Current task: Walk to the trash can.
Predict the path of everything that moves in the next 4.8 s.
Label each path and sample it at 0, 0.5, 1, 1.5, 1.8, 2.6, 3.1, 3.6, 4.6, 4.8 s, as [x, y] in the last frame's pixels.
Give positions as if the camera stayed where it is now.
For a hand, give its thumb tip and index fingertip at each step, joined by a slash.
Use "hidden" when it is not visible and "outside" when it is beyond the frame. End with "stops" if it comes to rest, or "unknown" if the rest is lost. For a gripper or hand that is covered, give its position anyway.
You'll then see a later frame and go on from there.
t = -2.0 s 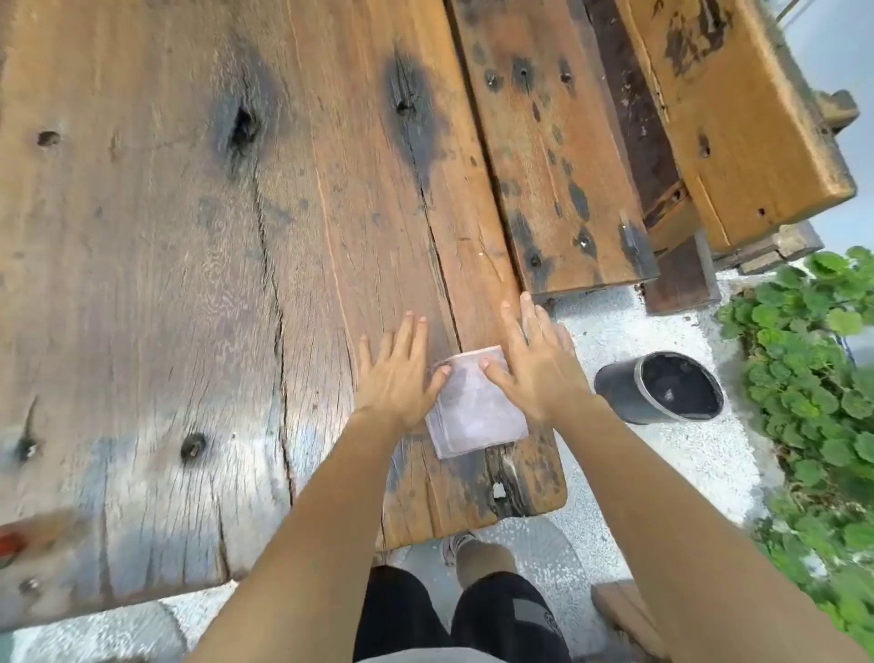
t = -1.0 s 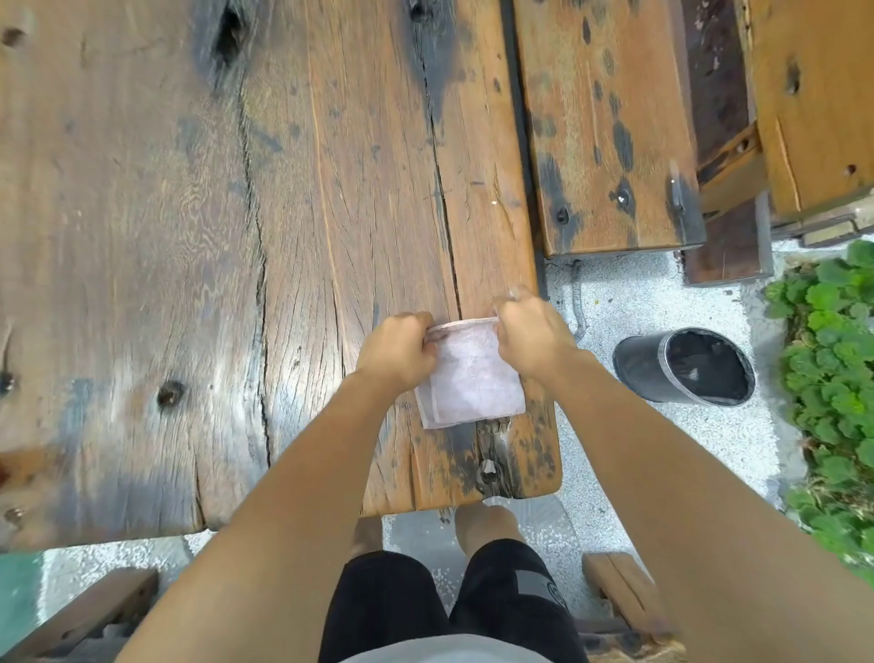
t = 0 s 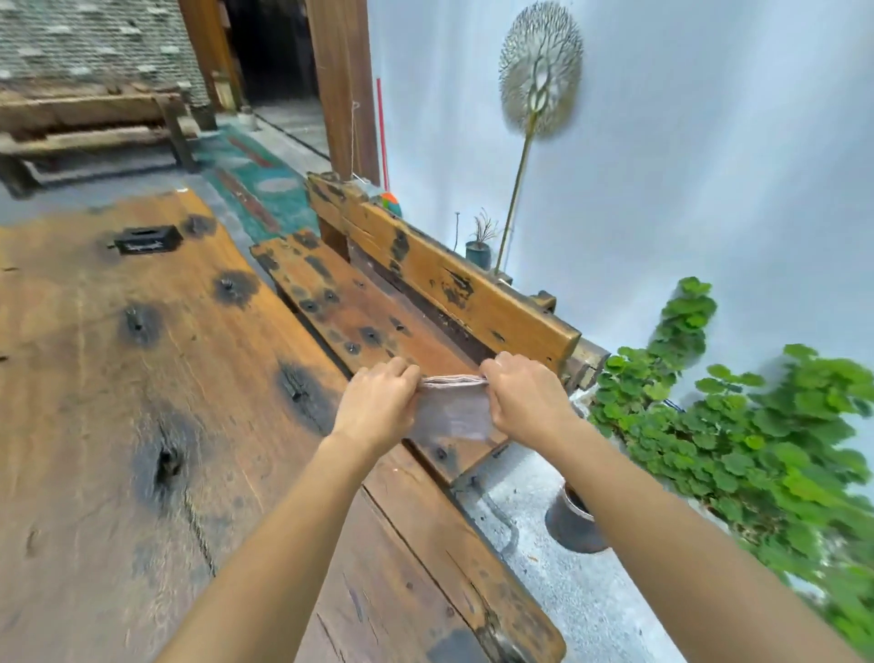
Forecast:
pale pink rag: [452, 407] [617, 399] [785, 383] [819, 382] [789, 357] [791, 364] [752, 404] [688, 457] [673, 505] [664, 508]
black trash can with chrome rim: [574, 524] [574, 524] [574, 524] [574, 524] [574, 524] [574, 524] [574, 524] [574, 524] [574, 524] [584, 499]
left hand: [408, 393]/[409, 386] [551, 369]/[558, 363] [693, 361]/[704, 355] [730, 363]/[742, 353] [715, 341]/[728, 334] [734, 353]/[740, 350] [709, 396]/[711, 395] [658, 448]/[663, 447] [632, 521]/[622, 516] [622, 519]/[617, 521]
right hand: [497, 387]/[491, 380] [665, 383]/[658, 374] [820, 374]/[801, 362] [838, 377]/[827, 371] [812, 358]/[804, 354] [810, 369]/[806, 367] [768, 413]/[764, 411] [707, 462]/[705, 459] [682, 497]/[683, 497] [673, 500]/[674, 500]

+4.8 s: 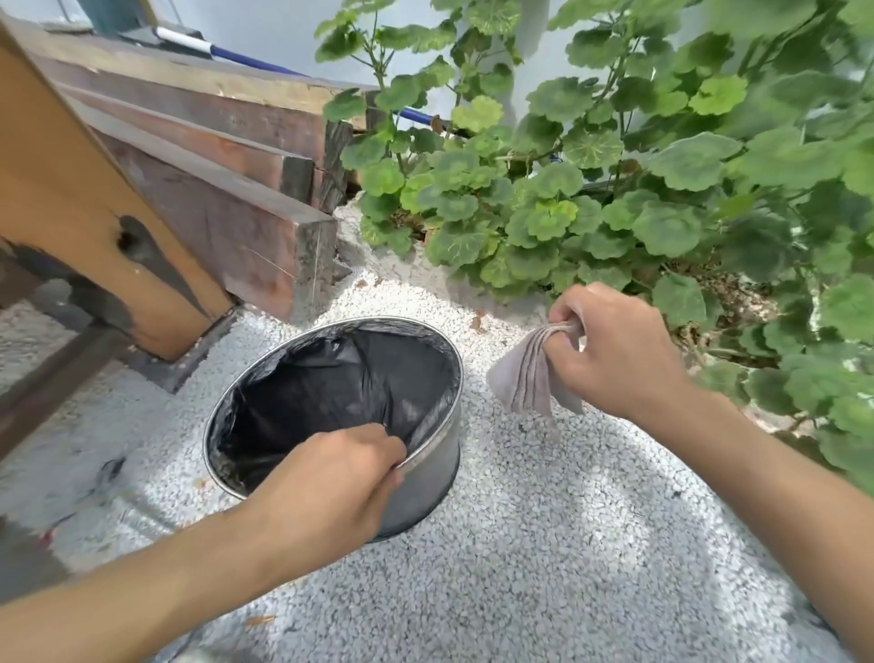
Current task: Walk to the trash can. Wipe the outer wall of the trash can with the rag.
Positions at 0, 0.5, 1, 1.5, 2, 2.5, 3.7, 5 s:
pale pink rag: [530, 372] [464, 365] [441, 281] [376, 258] [388, 286] [396, 332] [437, 336] [377, 313]
black trash can with chrome rim: [348, 417] [342, 390] [342, 376] [342, 380] [337, 383] [333, 370] [339, 364] [333, 373]
left hand: [404, 469]/[385, 485] [317, 300]/[326, 304] [331, 287]/[322, 240] [328, 275]/[326, 243] [333, 280]/[329, 245] [332, 273]/[328, 239] [322, 275]/[317, 235] [305, 298]/[307, 238]
right hand: [557, 334]/[558, 331] [466, 295]/[493, 327] [440, 240]/[442, 246] [353, 293]/[363, 237] [367, 346]/[372, 288] [383, 386]/[380, 344] [444, 296]/[430, 302] [355, 370]/[342, 325]

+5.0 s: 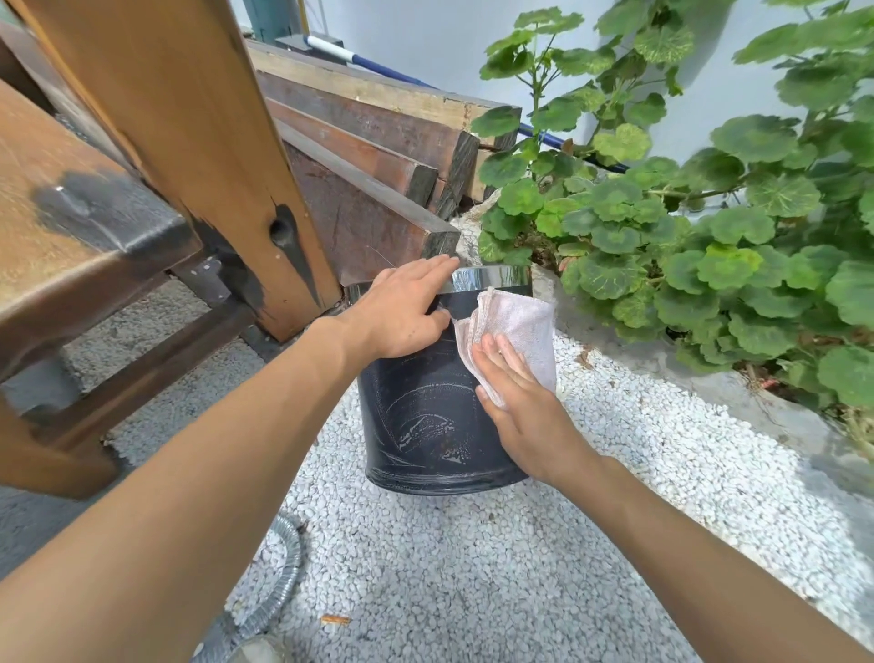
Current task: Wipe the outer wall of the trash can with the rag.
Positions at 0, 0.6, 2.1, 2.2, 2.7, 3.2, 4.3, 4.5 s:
pale pink rag: [513, 336] [515, 404] [491, 282] [490, 281] [487, 345] [491, 400] [447, 251] [459, 279]
black trash can with chrome rim: [440, 385] [443, 375] [437, 390] [436, 391] [428, 380] [436, 365] [423, 383] [417, 387]
left hand: [446, 310]/[455, 250] [448, 307]/[454, 246] [413, 324]/[422, 267] [413, 321]/[422, 264] [410, 314]/[420, 257] [421, 304]/[418, 250] [390, 311]/[397, 266] [388, 310]/[397, 268]
right hand: [481, 391]/[475, 342] [486, 465]/[477, 415] [445, 319]/[444, 272] [448, 325]/[444, 278] [451, 398]/[440, 352] [460, 463]/[446, 419] [414, 283]/[408, 255] [416, 326]/[416, 278]

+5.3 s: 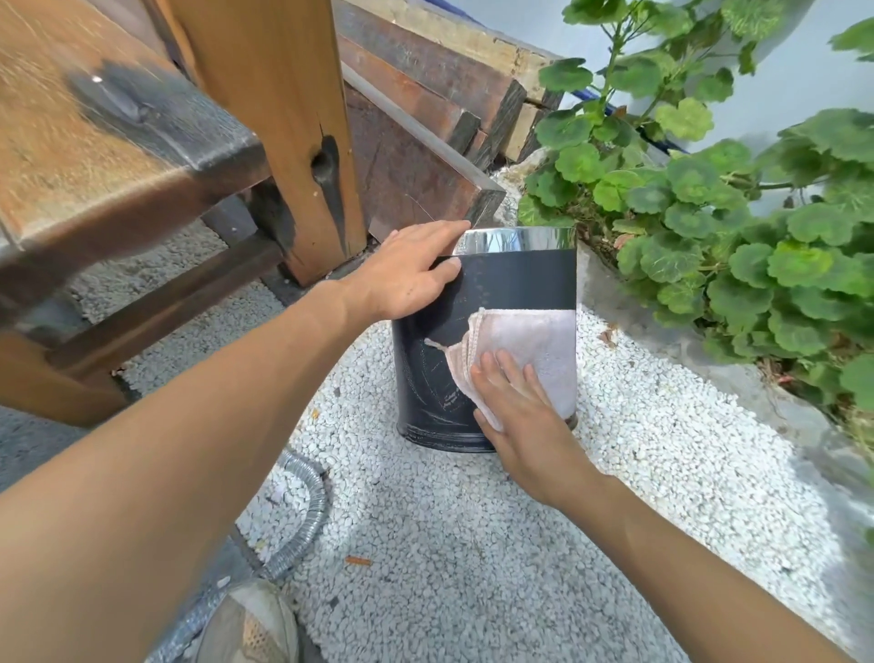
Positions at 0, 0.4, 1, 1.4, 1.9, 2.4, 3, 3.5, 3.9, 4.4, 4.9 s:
pale pink rag: [520, 357] [518, 414] [541, 425] [528, 205] [506, 272] [492, 351] [484, 420] [480, 424] [454, 250] [452, 316] [450, 407]
black trash can with chrome rim: [478, 335] [486, 339] [481, 345] [481, 349] [463, 353] [476, 333] [479, 336] [481, 340] [463, 358] [476, 343] [473, 342]
left hand: [456, 258]/[465, 221] [456, 253]/[467, 225] [456, 251]/[467, 230] [440, 259]/[454, 232] [430, 263]/[445, 250] [430, 255]/[448, 227] [425, 255]/[442, 220] [403, 270]/[411, 231] [390, 278]/[405, 235] [379, 282]/[399, 255] [376, 284]/[399, 240]
right hand: [477, 410]/[473, 365] [483, 474]/[470, 433] [549, 368]/[524, 373] [515, 199]/[499, 187] [451, 317]/[445, 271] [444, 398]/[432, 356] [438, 470]/[423, 440] [494, 360]/[460, 366] [471, 203]/[464, 187] [414, 352]/[397, 296] [430, 462]/[401, 395]

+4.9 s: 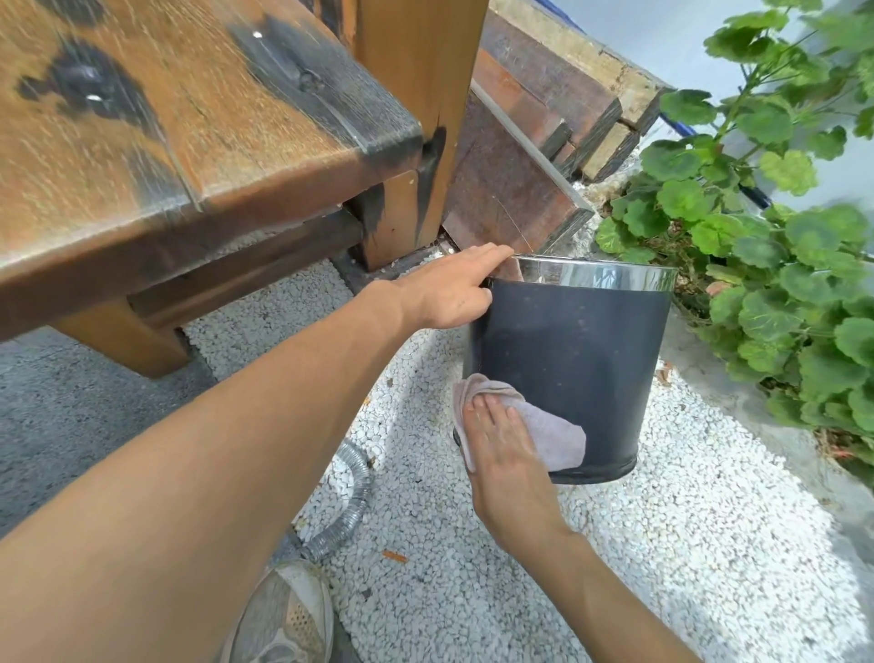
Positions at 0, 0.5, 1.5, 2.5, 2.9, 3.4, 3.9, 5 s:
pale pink rag: [522, 425] [495, 451] [547, 285] [499, 430] [511, 454] [587, 382] [571, 449] [712, 616]
black trash can with chrome rim: [565, 366] [569, 372] [576, 378] [579, 373] [578, 373] [588, 390] [607, 409] [700, 503]
left hand: [477, 290]/[505, 249] [478, 295]/[509, 247] [460, 296]/[480, 283] [459, 296]/[534, 257] [467, 293]/[538, 257] [537, 295]/[556, 285] [508, 330]/[548, 323] [599, 507]/[597, 484]
right hand: [492, 475]/[474, 404] [493, 455]/[475, 443] [501, 325]/[498, 269] [474, 482]/[461, 424] [505, 497]/[479, 475] [625, 339]/[625, 289] [633, 451]/[613, 381] [769, 595]/[712, 535]

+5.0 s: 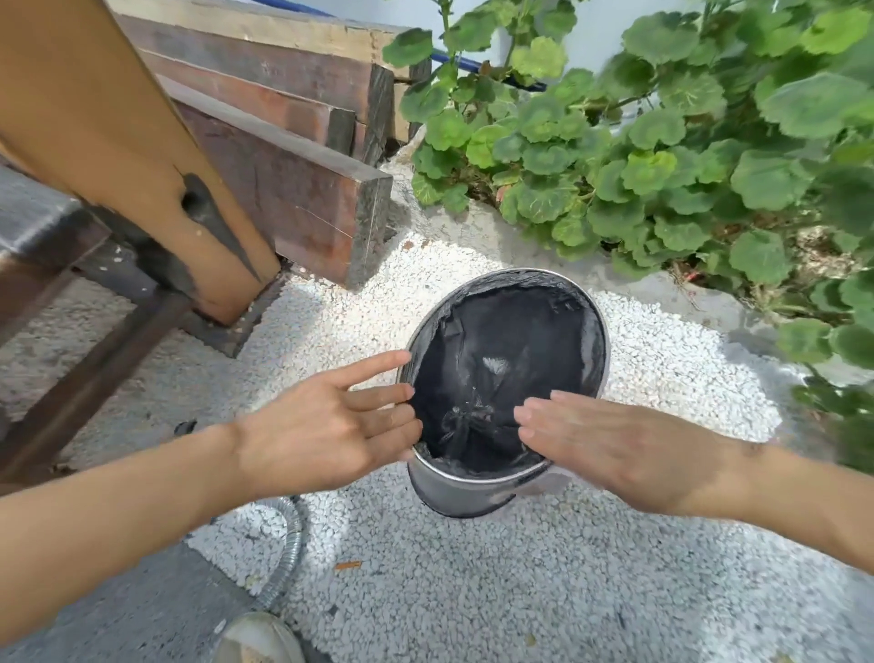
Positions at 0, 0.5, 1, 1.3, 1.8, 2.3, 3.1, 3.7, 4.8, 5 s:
pale pink rag: [549, 480] [598, 424] [650, 362] [633, 317] [569, 297] [553, 245] [557, 424] [532, 195] [516, 365] [511, 398]
black trash can with chrome rim: [500, 392] [493, 381] [485, 370] [462, 336] [475, 332] [479, 326] [463, 316] [449, 325] [455, 317] [456, 315]

